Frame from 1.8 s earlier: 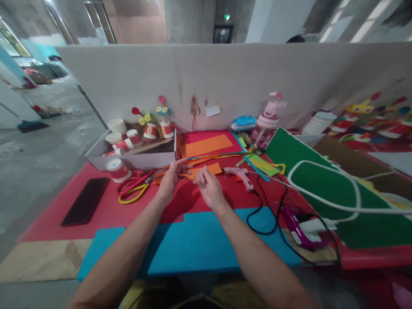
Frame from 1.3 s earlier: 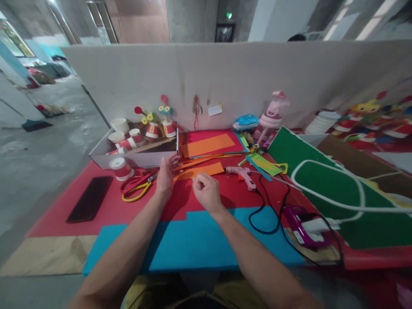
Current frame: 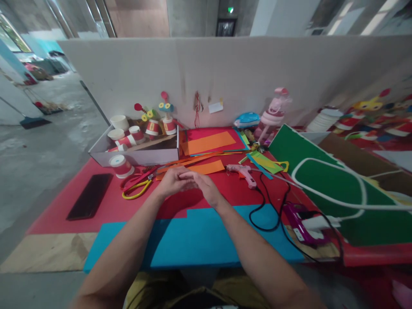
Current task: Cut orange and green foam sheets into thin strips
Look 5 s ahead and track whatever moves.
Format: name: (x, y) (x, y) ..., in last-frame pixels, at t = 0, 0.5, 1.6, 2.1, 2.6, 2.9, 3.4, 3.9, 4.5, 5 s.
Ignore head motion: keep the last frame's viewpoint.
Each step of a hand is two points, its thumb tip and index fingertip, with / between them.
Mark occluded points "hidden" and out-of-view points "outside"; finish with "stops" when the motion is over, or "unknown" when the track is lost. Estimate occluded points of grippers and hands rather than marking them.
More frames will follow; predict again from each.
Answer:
left hand: (192, 179)/(193, 181) (190, 176)/(195, 172) (208, 184)/(197, 194) (206, 184)/(196, 193) (204, 183)/(197, 192) (203, 182)/(197, 192) (203, 181)/(199, 190) (203, 181)/(198, 190) (192, 168)/(193, 166) (201, 180)/(196, 178)
right hand: (193, 174)/(178, 177) (187, 182)/(178, 175) (180, 194)/(172, 178) (182, 199)/(172, 185) (184, 200)/(175, 193) (184, 201)/(174, 195) (185, 196)/(177, 190) (183, 197)/(176, 192) (188, 181)/(182, 177) (199, 167)/(181, 169)

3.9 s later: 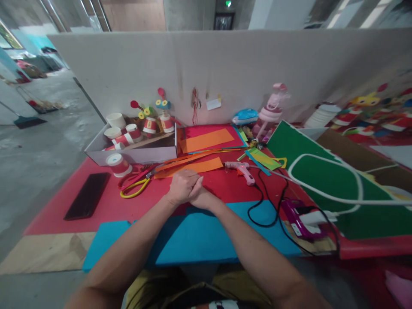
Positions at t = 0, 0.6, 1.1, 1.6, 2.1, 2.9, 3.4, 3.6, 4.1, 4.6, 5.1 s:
left hand: (202, 178)/(197, 188) (190, 166)/(192, 164) (200, 178)/(195, 176) (195, 170)/(192, 171) (191, 169)/(189, 165) (106, 186)/(88, 184) (69, 211)/(77, 205) (75, 210)/(79, 207) (60, 197)/(68, 190) (94, 196)/(103, 194) (203, 167)/(204, 158)
right hand: (182, 195)/(175, 190) (186, 179)/(180, 175) (197, 165)/(180, 168) (198, 163)/(184, 163) (195, 167)/(187, 164) (184, 178)/(183, 163) (183, 178)/(181, 169) (184, 177)/(182, 169) (186, 176)/(183, 170) (183, 177)/(182, 174) (219, 154)/(213, 171)

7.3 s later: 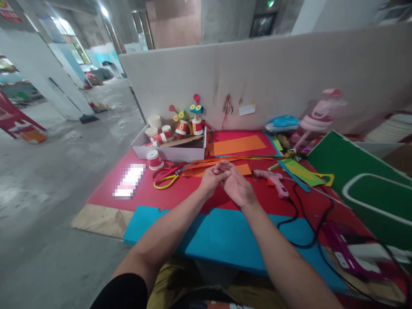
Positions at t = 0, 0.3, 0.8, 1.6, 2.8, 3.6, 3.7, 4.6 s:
left hand: (234, 174)/(224, 173) (236, 176)/(227, 174) (234, 172)/(226, 174) (232, 170)/(227, 175) (236, 176)/(229, 175) (212, 156)/(228, 161) (210, 155)/(226, 153) (241, 152)/(243, 154)
right hand: (231, 169)/(223, 164) (230, 168)/(223, 164) (229, 169)/(223, 162) (229, 168)/(222, 160) (227, 170)/(221, 166) (208, 182)/(210, 159) (205, 185)/(205, 162) (232, 166)/(232, 155)

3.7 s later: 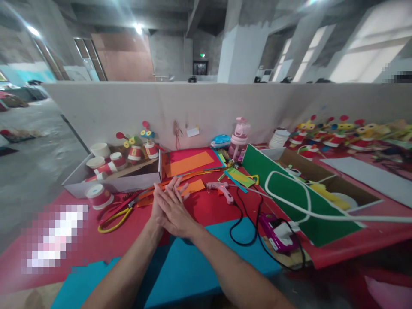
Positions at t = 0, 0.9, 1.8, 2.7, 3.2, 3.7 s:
left hand: (160, 181)/(177, 175) (194, 169)/(197, 171) (193, 165)/(194, 165) (202, 166)/(202, 165) (198, 162)/(200, 163) (201, 170)/(201, 166)
right hand: (156, 215)/(154, 190) (183, 187)/(182, 176) (187, 190)/(181, 178) (188, 192)/(178, 185) (186, 193)/(176, 190) (187, 192)/(178, 190)

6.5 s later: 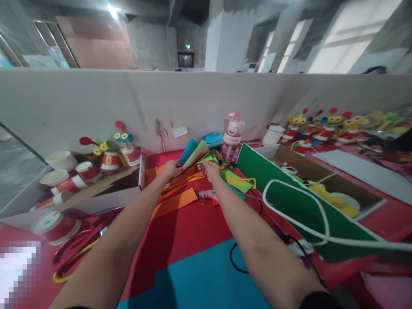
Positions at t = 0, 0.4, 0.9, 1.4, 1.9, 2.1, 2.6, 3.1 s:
left hand: (185, 168)/(183, 168) (194, 167)/(185, 171) (193, 165)/(185, 168) (194, 160)/(189, 161) (195, 160)/(189, 162) (195, 159)/(190, 162) (192, 161)/(190, 164) (191, 162)/(190, 167)

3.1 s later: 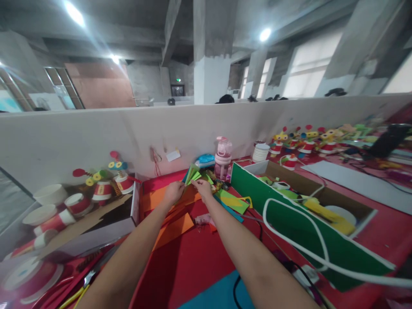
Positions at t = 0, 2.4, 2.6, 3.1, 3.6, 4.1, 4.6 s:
lime green foam sheet: (194, 176) hidden outside outside outside (160, 291) (159, 298)
stack of orange, red and blue foam sheets: (170, 185) (169, 196) stops
left hand: (185, 186)/(185, 190) outside/(146, 287) outside outside outside outside outside

